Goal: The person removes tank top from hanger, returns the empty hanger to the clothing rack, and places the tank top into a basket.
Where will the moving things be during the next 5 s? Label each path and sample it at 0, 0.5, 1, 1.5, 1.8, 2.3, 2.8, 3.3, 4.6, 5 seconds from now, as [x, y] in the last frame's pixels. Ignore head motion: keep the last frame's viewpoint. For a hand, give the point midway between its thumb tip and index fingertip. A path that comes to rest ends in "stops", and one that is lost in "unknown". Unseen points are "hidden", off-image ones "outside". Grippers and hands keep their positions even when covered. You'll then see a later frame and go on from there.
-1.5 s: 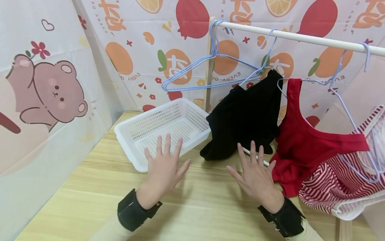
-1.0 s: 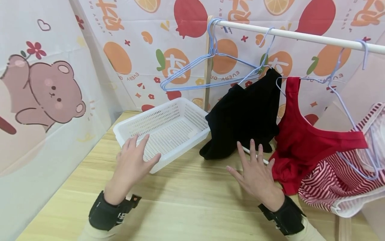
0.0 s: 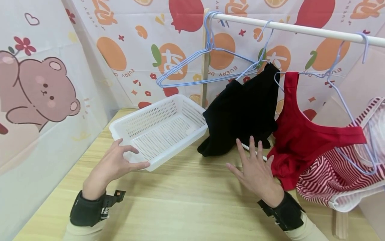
red and white striped tank top: [339, 172] [339, 172] [339, 172] [339, 172] [339, 172] [339, 172] [339, 172] [339, 172] [347, 161] [342, 161]
light blue wire hanger: hidden outside outside outside outside outside outside outside [382, 130] [374, 128]
right hand: [223, 153] [224, 151] [236, 144] [252, 151] [265, 149] [283, 143] [307, 135] [346, 130] outside outside

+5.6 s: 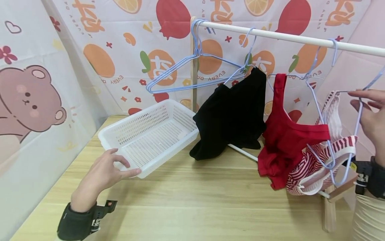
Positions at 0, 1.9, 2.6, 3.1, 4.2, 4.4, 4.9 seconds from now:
red and white striped tank top: [322, 159] [321, 160] [297, 166] [281, 165] [247, 174] [246, 176] [248, 178]
light blue wire hanger: [352, 124] [352, 123] [310, 142] [279, 146] [238, 155] [239, 157] [238, 164]
right hand: [344, 92] [344, 100] [315, 125] [281, 131] [236, 141] [233, 145] [234, 151]

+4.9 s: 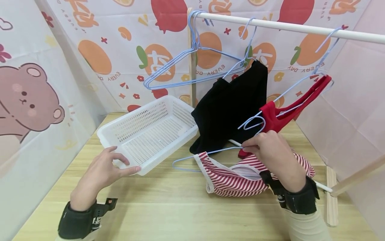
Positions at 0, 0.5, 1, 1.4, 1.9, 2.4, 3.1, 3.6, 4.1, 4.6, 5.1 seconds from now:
light blue wire hanger: [238, 161] [238, 161] [239, 162] [239, 162] [239, 163] [238, 164] [239, 165] [241, 164] [249, 162] [252, 162] [256, 160]
left hand: [121, 172] [122, 171] [123, 164] [149, 154] [186, 155] [198, 162] [195, 162] [193, 162] [191, 161] [189, 160] [188, 158]
right hand: [234, 148] [235, 150] [235, 150] [236, 150] [235, 151] [234, 153] [233, 153] [236, 152] [242, 150] [247, 149] [251, 148]

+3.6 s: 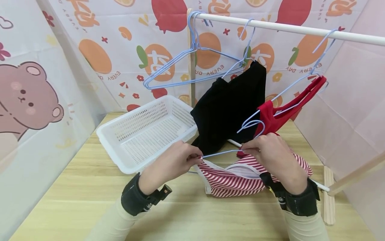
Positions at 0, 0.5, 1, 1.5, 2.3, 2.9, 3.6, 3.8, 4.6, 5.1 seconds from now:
light blue wire hanger: [239, 163] [247, 161] [250, 161] [254, 159] [257, 157] [258, 157] [260, 155] [259, 155] [257, 153] [256, 152]
left hand: [192, 161] [190, 160] [188, 158] [187, 157] [185, 155] [184, 155] [183, 154] stops
right hand: [234, 151] [241, 149] [245, 148] [250, 147] [255, 145] [257, 144] [260, 143] [260, 143] [258, 142] [257, 141]

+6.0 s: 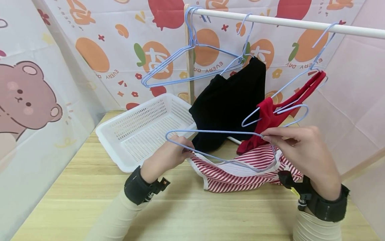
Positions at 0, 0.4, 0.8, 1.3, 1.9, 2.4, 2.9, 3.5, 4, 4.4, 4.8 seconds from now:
light blue wire hanger: [248, 146] [254, 142] [270, 139] [278, 140] [288, 143] [292, 141] [302, 137] [313, 126] [319, 117] [323, 110] [335, 99]
left hand: [184, 154] [183, 155] [182, 155] [180, 159] [178, 159] [177, 158] [178, 157] [153, 160] [130, 168] stops
right hand: [256, 138] [262, 135] [278, 133] [281, 135] [288, 130] [292, 126] [302, 120] [319, 108] [325, 97] [333, 91] [345, 80]

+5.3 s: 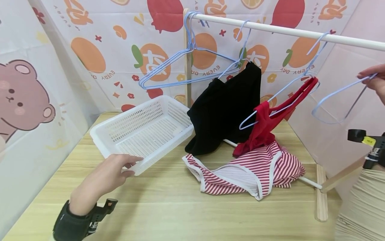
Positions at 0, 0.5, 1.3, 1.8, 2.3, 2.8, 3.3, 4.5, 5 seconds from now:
light blue wire hanger: [338, 104] [349, 103] [358, 110] [352, 117] [352, 121] stops

